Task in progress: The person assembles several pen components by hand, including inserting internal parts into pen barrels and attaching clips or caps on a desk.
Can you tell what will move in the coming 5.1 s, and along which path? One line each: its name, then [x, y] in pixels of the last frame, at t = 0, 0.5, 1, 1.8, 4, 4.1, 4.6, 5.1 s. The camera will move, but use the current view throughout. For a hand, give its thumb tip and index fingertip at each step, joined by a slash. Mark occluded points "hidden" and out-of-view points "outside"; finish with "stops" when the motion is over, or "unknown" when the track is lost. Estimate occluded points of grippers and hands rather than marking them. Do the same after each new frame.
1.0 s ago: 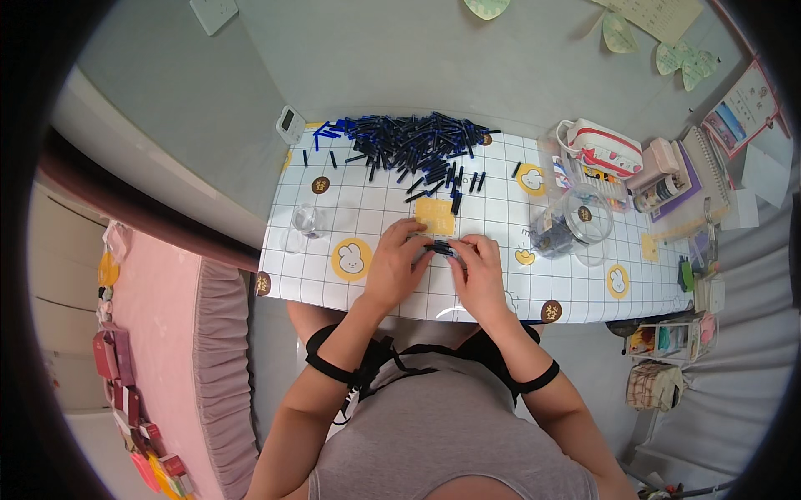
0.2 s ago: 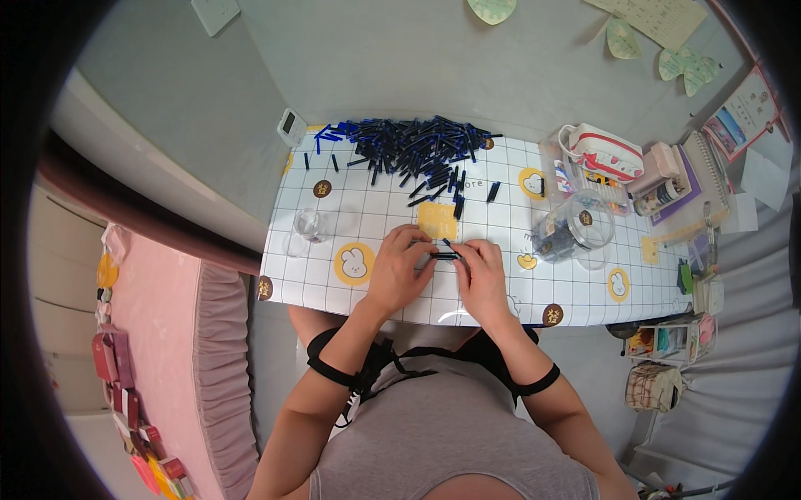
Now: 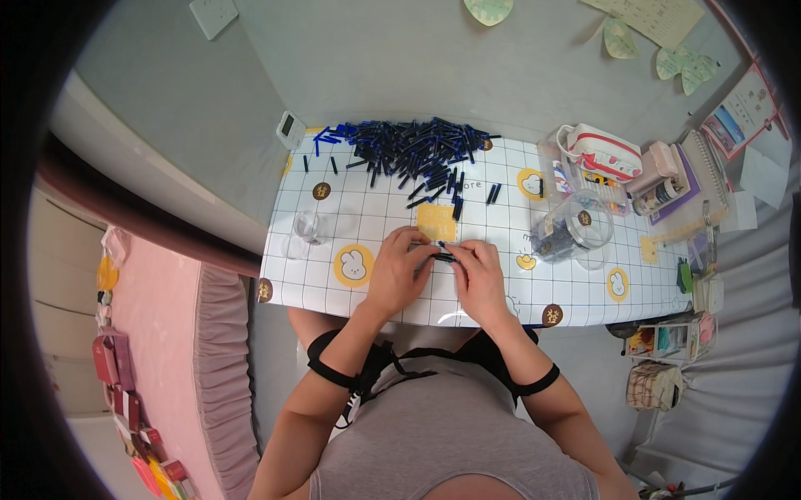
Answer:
dark blue ink cartridge: [458, 210] [457, 210] [463, 218] [459, 243] hidden hidden hidden hidden
left hand: [429, 263]/[433, 251] [422, 254]/[423, 237] [425, 255]/[430, 244] [429, 259]/[435, 245] [436, 264]/[431, 256] [436, 265]/[432, 256] [438, 269]/[440, 256] [437, 269]/[440, 254]
right hand: [455, 265]/[451, 249] [471, 230]/[457, 207] [472, 220]/[465, 213] [467, 242]/[455, 239] [447, 264]/[451, 254] [447, 265]/[452, 254] [448, 269]/[451, 256] [446, 268]/[445, 253]

